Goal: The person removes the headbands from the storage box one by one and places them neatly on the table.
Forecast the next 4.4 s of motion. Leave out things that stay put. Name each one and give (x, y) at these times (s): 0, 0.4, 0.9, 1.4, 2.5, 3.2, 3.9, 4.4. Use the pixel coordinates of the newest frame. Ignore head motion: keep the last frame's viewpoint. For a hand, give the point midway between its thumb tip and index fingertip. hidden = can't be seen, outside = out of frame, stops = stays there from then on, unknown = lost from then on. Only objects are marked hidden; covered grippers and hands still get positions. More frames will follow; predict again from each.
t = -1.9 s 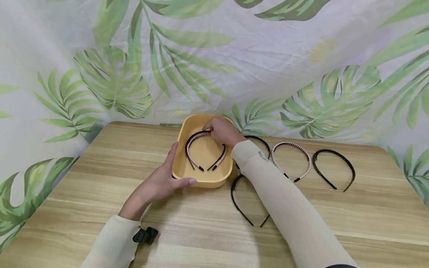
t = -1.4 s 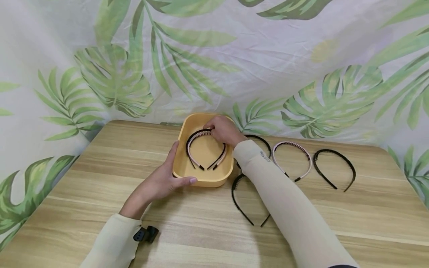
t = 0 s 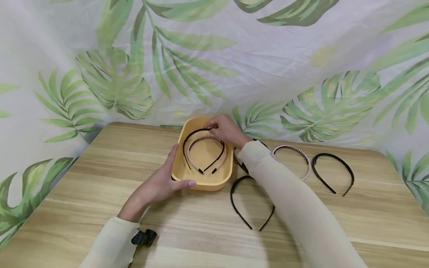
black toothed headband: (204, 150) (204, 148) (209, 148) (226, 153) (279, 184) (294, 200) (300, 207) (301, 212)
right hand: (200, 129) (200, 128) (205, 126) (224, 129) (269, 156) (282, 171) (289, 178) (290, 184)

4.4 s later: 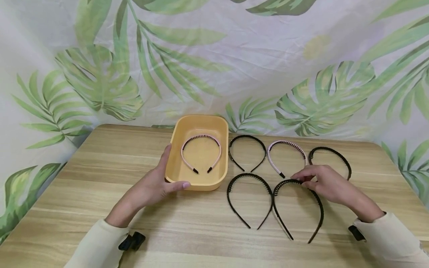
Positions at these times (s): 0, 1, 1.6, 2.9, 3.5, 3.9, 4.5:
right hand: (287, 181) (288, 181) (288, 181) (282, 168) (270, 160) (256, 155) (236, 146)

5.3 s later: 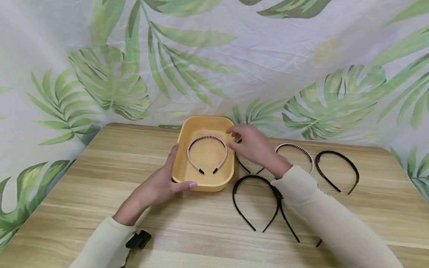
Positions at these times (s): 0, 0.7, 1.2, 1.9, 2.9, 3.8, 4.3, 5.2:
right hand: (219, 139) (205, 135) (200, 133) (198, 135) (200, 136) (200, 137) (198, 136) (197, 135)

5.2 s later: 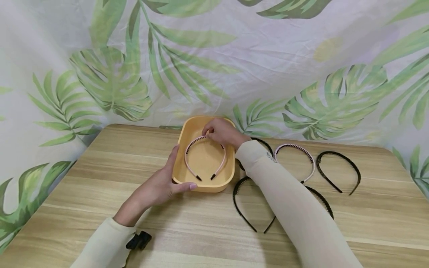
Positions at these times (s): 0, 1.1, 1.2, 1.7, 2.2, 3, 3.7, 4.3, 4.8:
pink toothed headband: (205, 157) (209, 153) (210, 155) (218, 157) (235, 165) (275, 182) (312, 202) (344, 218) (358, 225)
right hand: (198, 135) (202, 132) (202, 133) (210, 134) (226, 140) (263, 154) (297, 172) (324, 185) (339, 191)

